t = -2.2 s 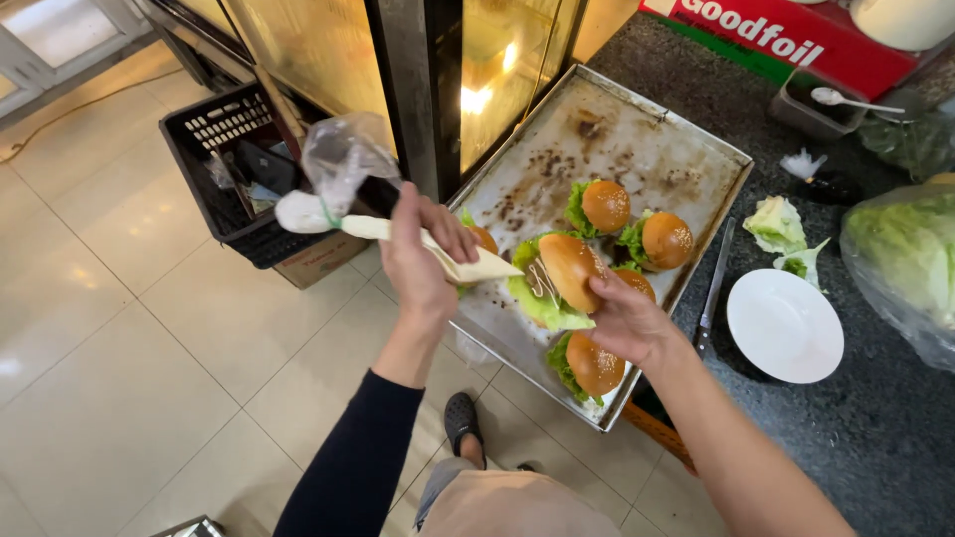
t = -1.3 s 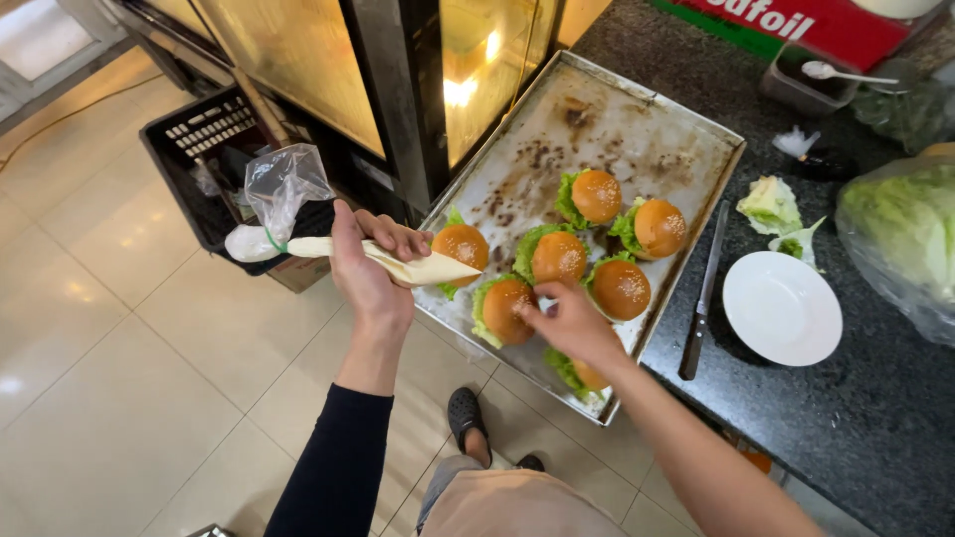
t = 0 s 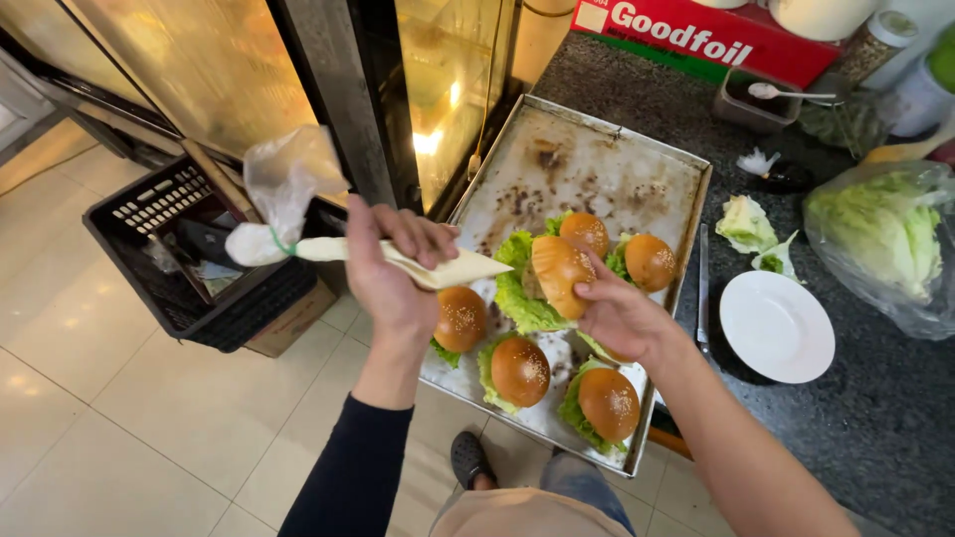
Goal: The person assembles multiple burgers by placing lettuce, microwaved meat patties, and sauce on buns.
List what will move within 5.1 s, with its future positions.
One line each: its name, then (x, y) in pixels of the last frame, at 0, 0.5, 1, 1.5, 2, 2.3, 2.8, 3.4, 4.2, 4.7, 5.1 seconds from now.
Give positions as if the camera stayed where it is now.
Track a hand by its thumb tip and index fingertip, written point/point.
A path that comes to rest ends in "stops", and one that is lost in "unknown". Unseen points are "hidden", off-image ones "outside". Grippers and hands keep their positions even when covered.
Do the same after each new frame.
piping bag of white sauce: (366, 251) (448, 256) (401, 233) (416, 267) (377, 262) (386, 267) (402, 262) (398, 250) (476, 227) (524, 233) (537, 233)
sesame burger with lettuce: (546, 279) (567, 288) (561, 292) (563, 282) (534, 288) (525, 288) (537, 284) stops
sesame burger with lettuce: (580, 234) (580, 234) (580, 234) (580, 234) (580, 234) (580, 234) (579, 234) (591, 214) (627, 252) (634, 260) (637, 261)
left hand: (348, 202)/(398, 250) (480, 215)/(508, 275) (424, 187)/(460, 240) (452, 231)/(479, 283) (357, 219)/(400, 251) (362, 228)/(407, 259) (374, 224)/(421, 254) (368, 215)/(421, 243) (468, 186)/(516, 228) (545, 191)/(582, 237) (559, 191)/(586, 242)
right hand: (581, 290)/(566, 240) (604, 297)/(569, 256) (605, 300)/(569, 260) (600, 290)/(573, 250) (549, 276)/(557, 265) (533, 286)/(548, 263) (575, 242)/(606, 224) (581, 220)/(600, 190) (633, 258)/(624, 219) (659, 260)/(627, 237) (659, 264)/(626, 238)

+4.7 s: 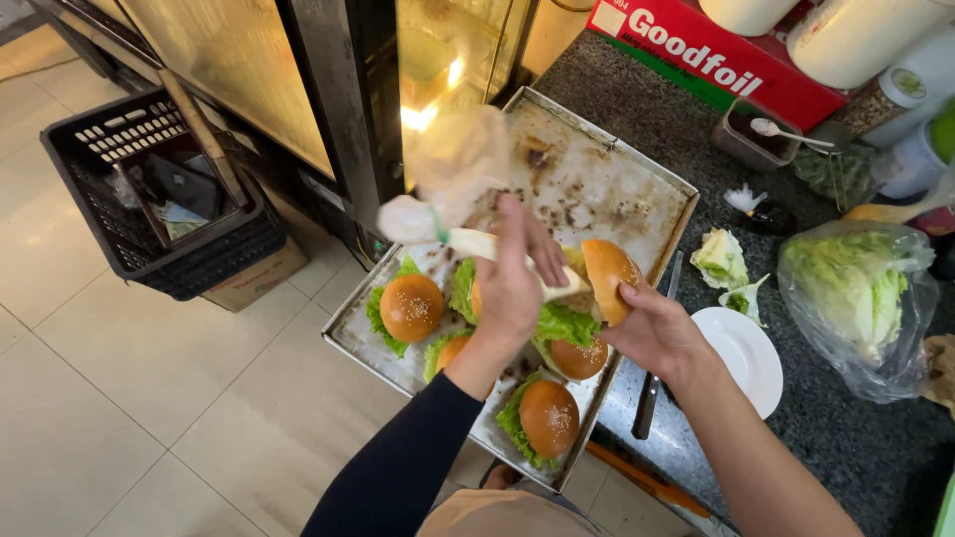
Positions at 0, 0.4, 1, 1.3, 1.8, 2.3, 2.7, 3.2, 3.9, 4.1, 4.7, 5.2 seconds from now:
piping bag of white sauce: (477, 245) (491, 248) (465, 244) (450, 218) (361, 221) (404, 221) (473, 235) (503, 261) (636, 234) (671, 247) (633, 232) (624, 252)
sesame burger with lettuce: (594, 288) (593, 291) (590, 289) (591, 287) (546, 224) stops
sesame burger with lettuce: (626, 278) (626, 278) (626, 278) (626, 278) (626, 278) (626, 278) (623, 281) (657, 260) (724, 286) (727, 285) (719, 296) (721, 295)
left hand: (506, 203)/(540, 258) (519, 206)/(543, 264) (499, 209)/(523, 270) (461, 173)/(493, 230) (333, 175)/(387, 215) (382, 176)/(425, 220) (450, 191)/(492, 229) (474, 218)/(520, 254) (653, 193)/(684, 244) (703, 207)/(725, 257) (659, 191)/(685, 246) (648, 213)/(669, 267)
right hand: (622, 289)/(597, 257) (622, 294)/(595, 259) (619, 292)/(599, 260) (622, 285)/(596, 257) (563, 215)/(573, 206) (570, 227)/(581, 206) (614, 291)/(642, 270) (649, 267)/(653, 229) (760, 292)/(712, 246) (761, 288)/(708, 251) (754, 301)/(703, 256) (753, 301)/(702, 255)

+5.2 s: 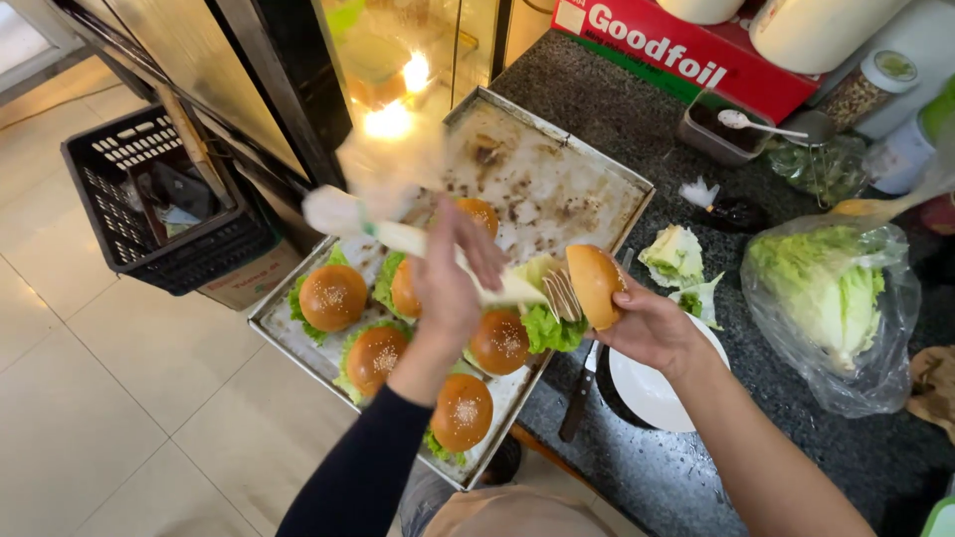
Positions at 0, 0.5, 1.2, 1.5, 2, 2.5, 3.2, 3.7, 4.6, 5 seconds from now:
piping bag of white sauce: (415, 242) (349, 250) (292, 266) (284, 262) (226, 270) (247, 271) (444, 302) (392, 267) (328, 289) (254, 306)
sesame burger with lettuce: (579, 292) (562, 245) (527, 269) stops
sesame burger with lettuce: (498, 342) (498, 342) (498, 342) (490, 347) (467, 338) (502, 327) (576, 364) (568, 375) (525, 361) (468, 331)
left hand: (436, 201)/(471, 258) (325, 208)/(378, 242) (258, 224)/(311, 261) (258, 218)/(305, 258) (202, 222)/(249, 267) (231, 217)/(289, 271) (482, 267)/(511, 323) (425, 222)/(458, 290) (336, 241)/(380, 289) (237, 255)/(294, 304)
right hand: (618, 299)/(585, 252) (591, 231)/(574, 216) (554, 269)/(569, 255) (485, 365)/(527, 333) (446, 370)/(484, 303) (508, 354)/(525, 285) (621, 390)/(588, 311) (614, 392)/(583, 320) (588, 331)/(552, 302) (492, 320)/(522, 287)

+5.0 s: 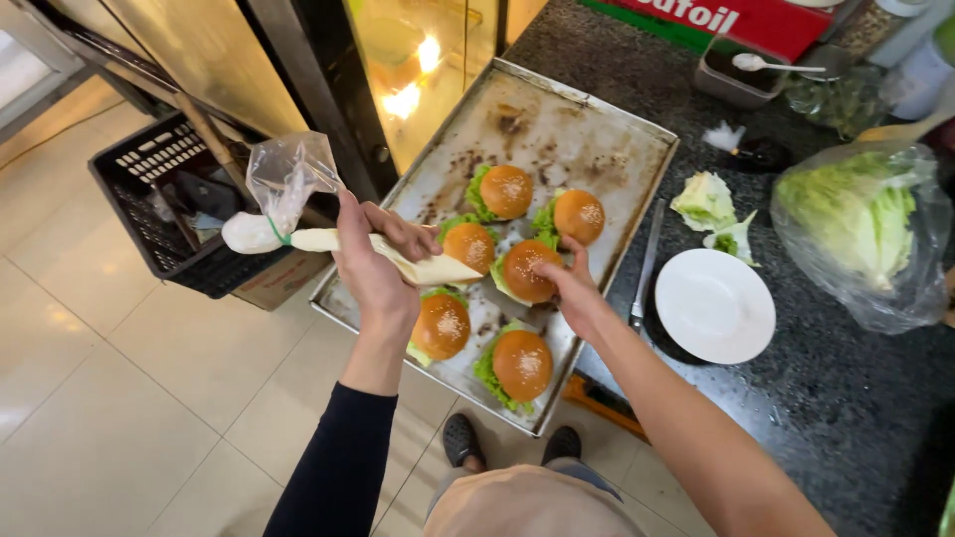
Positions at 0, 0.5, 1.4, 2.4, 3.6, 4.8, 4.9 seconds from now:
piping bag of white sauce: (355, 243) (341, 238) (344, 326) (404, 311) (420, 324) (385, 301) (398, 291)
sesame burger with lettuce: (519, 365) (519, 365) (508, 360) (585, 339) (585, 336) (506, 367) (506, 367)
left hand: (338, 196)/(388, 241) (334, 195)/(377, 239) (323, 285)/(373, 317) (406, 266)/(462, 315) (459, 287)/(493, 339) (330, 254)/(374, 285) (347, 244)/(389, 277)
right hand: (540, 268)/(562, 237) (519, 278)/(545, 252) (501, 390)/(535, 331) (623, 367)/(596, 283) (620, 365)/(591, 284) (534, 321)/(532, 309) (537, 317)/(537, 302)

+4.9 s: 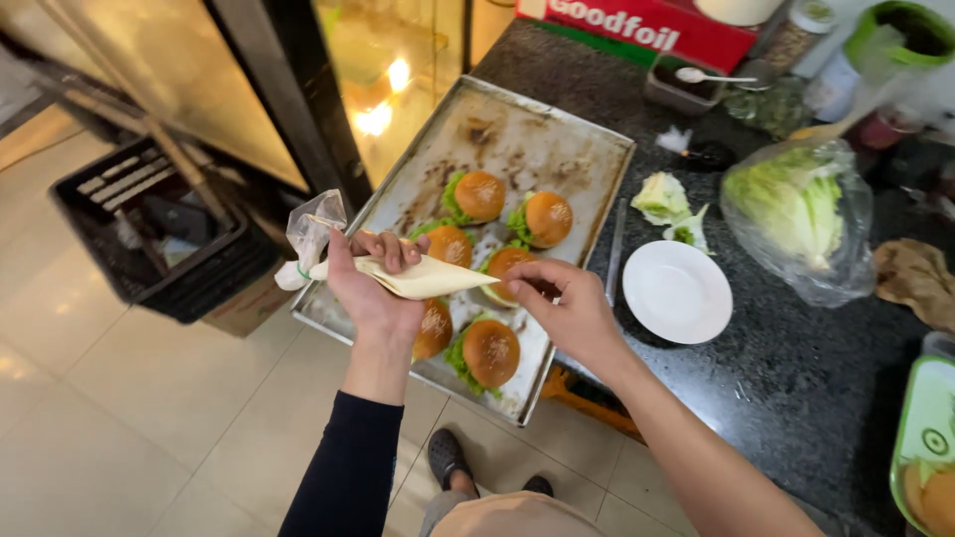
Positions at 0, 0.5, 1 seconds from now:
piping bag of white sauce: (380, 272) (466, 240) (699, 210)
left hand: (329, 230)/(371, 258) (431, 188)/(466, 227) (724, 171)/(745, 219)
right hand: (512, 288)/(511, 275) (571, 284)/(573, 280) (766, 256)/(759, 278)

